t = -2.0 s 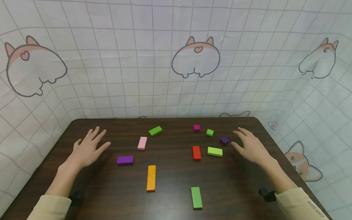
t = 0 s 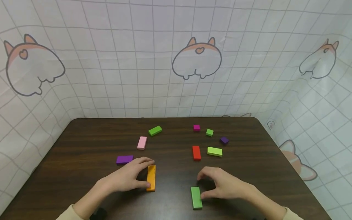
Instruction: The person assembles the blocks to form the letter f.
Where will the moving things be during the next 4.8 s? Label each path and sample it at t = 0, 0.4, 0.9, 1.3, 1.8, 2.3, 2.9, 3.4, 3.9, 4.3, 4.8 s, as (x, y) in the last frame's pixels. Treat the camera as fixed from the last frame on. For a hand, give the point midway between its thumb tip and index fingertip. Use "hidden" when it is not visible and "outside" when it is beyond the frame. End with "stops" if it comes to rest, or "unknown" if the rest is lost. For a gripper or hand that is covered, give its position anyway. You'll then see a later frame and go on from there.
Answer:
long green block: (196, 198) (196, 198) (196, 198) (196, 198) (197, 200) (194, 196) (183, 191) (176, 191) stops
right hand: (198, 185) (197, 191) (196, 197) (196, 198) (196, 197) (194, 193) (184, 189) (178, 189) (177, 189) (176, 186) (178, 190)

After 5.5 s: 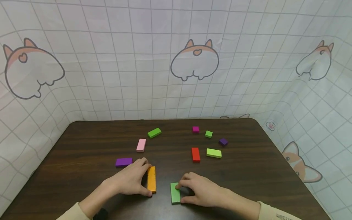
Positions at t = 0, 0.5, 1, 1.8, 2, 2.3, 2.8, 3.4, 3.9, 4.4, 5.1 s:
long orange block: (152, 179) (157, 174) (164, 170) (171, 169) (172, 169) stops
left hand: (154, 177) (158, 172) (165, 168) (172, 167) stops
right hand: (178, 193) (178, 192) (178, 193) (179, 191) (179, 191) (179, 191) (179, 191) (179, 191) (180, 191) (180, 191) (187, 184)

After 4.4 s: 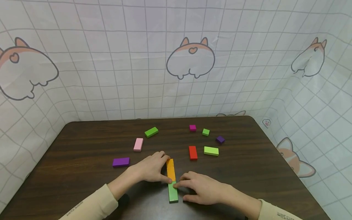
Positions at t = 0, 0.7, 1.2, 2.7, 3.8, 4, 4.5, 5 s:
red block: (193, 153) (193, 153) (193, 153) (193, 153) (190, 150) (189, 148) (184, 146) (178, 146)
right hand: (178, 190) (185, 182) (193, 163) (194, 151) (191, 148) (190, 147) (185, 145) (179, 145)

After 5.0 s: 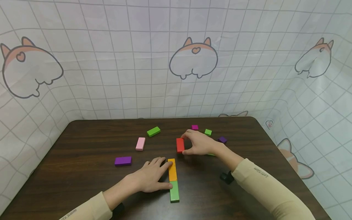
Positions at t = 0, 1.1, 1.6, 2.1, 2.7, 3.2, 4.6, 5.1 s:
red block: (180, 145) (173, 150) (172, 152) stops
right hand: (181, 144) (174, 149) (173, 150) (173, 151) (173, 152) (173, 152) (194, 147) (206, 148)

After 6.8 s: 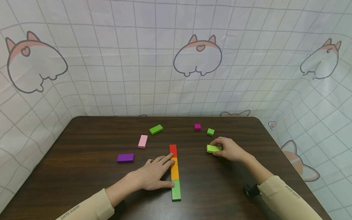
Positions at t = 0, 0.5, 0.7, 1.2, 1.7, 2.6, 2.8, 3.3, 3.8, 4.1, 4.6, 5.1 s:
lime yellow-green block: (214, 149) (209, 146) (206, 145) (199, 143) (192, 144) (187, 145) (185, 146) stops
right hand: (210, 148) (205, 145) (203, 144) (196, 143) (189, 143) (184, 144) (183, 145) (181, 146) (180, 146) (180, 146) (180, 145) (178, 151)

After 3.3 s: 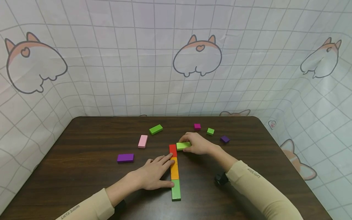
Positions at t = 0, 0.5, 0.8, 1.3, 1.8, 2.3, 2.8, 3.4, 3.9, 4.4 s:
right hand: (181, 145) (180, 146) (180, 146) (180, 145) (177, 151) (177, 158) (174, 164) (172, 167) (172, 167) unknown

